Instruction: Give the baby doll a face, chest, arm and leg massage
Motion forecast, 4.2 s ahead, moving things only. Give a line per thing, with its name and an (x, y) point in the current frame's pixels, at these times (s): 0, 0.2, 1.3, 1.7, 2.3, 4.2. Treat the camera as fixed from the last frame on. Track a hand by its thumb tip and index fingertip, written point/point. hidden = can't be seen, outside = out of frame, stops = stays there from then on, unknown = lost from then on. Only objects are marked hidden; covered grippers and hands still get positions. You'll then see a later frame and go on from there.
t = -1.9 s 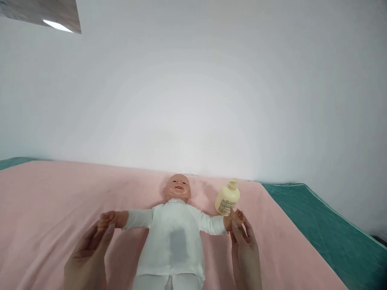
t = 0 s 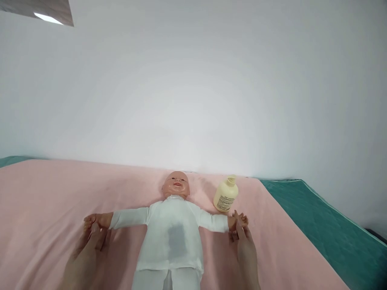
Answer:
right hand: (237, 216)/(237, 212) (227, 215)/(229, 207) (211, 224)/(213, 211) (239, 217)/(235, 215) (221, 217)/(224, 207) (231, 215)/(233, 208)

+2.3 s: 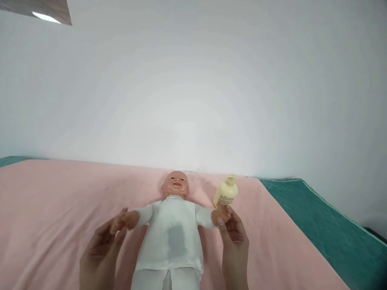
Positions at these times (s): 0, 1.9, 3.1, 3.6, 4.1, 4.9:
left hand: (122, 232)/(122, 219) (124, 224)/(123, 216) (148, 237)/(149, 224) unknown
right hand: (221, 217)/(224, 207) (230, 215)/(233, 208) (194, 233)/(190, 221) (237, 218)/(232, 222) (229, 216)/(231, 210) (181, 251)/(171, 260)

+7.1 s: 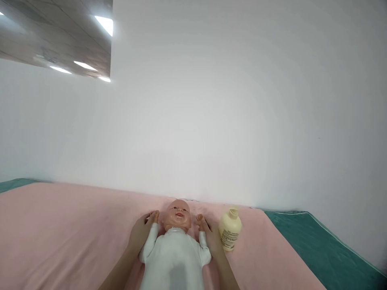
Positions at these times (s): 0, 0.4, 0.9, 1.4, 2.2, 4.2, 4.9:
baby doll in white outfit: (175, 264) (172, 277) (172, 274) (172, 273) (172, 266) (172, 275) (173, 267)
left hand: (157, 211)/(157, 215) (141, 234)/(132, 223) (125, 246)/(122, 233) (110, 273)/(101, 249) (153, 211)/(152, 209) unknown
right hand: (202, 216)/(197, 215) (209, 241)/(210, 226) (200, 271)/(199, 252) (198, 236)/(197, 230) (203, 214)/(199, 222) (224, 269)/(222, 253) (204, 213)/(199, 215)

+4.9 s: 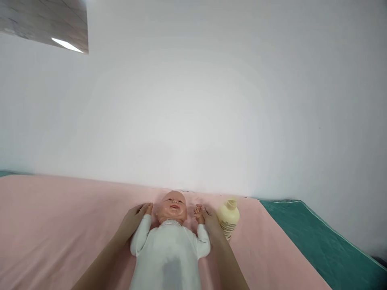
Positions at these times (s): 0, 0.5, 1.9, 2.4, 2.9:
left hand: (150, 203)/(152, 204) (147, 203)/(145, 199) unknown

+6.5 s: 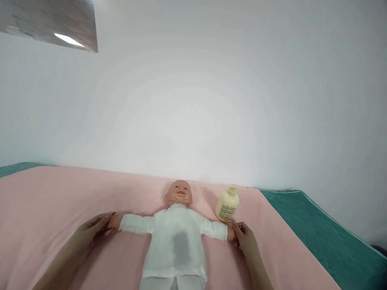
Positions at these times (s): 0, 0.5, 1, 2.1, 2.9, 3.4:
right hand: (233, 219)/(232, 227) (175, 184)/(174, 183) (173, 188)/(173, 188) (173, 188)/(174, 187) (181, 187)/(181, 186) (221, 210)/(222, 208)

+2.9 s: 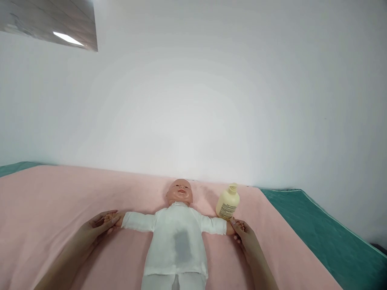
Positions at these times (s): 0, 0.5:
right hand: (181, 186)/(182, 185) (221, 209)/(222, 207)

